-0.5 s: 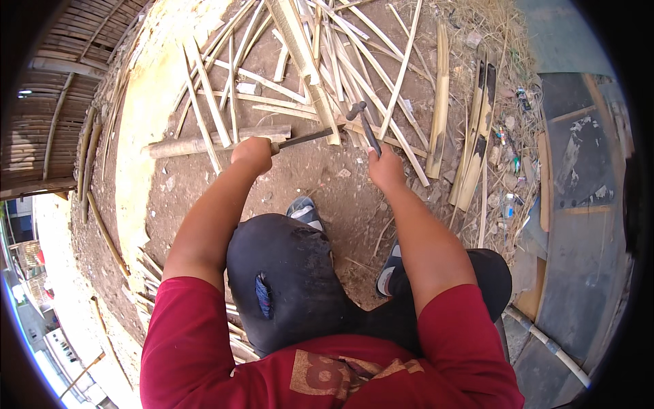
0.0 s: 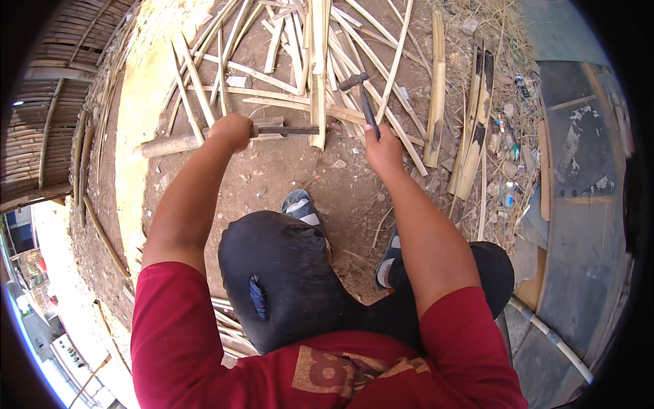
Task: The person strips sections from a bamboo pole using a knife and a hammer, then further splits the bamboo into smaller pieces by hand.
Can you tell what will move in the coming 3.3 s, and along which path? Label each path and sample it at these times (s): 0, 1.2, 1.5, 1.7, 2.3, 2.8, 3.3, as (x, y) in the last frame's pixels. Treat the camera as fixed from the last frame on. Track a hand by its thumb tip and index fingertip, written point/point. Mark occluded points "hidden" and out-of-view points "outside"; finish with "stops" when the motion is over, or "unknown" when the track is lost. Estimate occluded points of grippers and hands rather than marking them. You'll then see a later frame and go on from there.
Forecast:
long-bladed knife: (280, 131) (278, 157) (280, 158) (278, 160) (279, 165) stops
dark-handled hammer: (365, 102) (340, 134) (338, 135) (334, 133) (332, 124) (332, 146) (330, 128)
long split bamboo pole section: (319, 61) (313, 76) (314, 75) (294, 80) (267, 77) (269, 76) (270, 83)
left hand: (243, 139)/(246, 134) (251, 178)/(251, 174) (252, 180)/(251, 177) (251, 183)/(251, 180) (251, 190)/(251, 186) stops
right hand: (367, 127)/(373, 136) (350, 156)/(361, 159) (346, 155)/(357, 156) (346, 160)/(357, 159) (341, 155)/(351, 157) (341, 162)/(352, 163) (337, 158)/(348, 152)

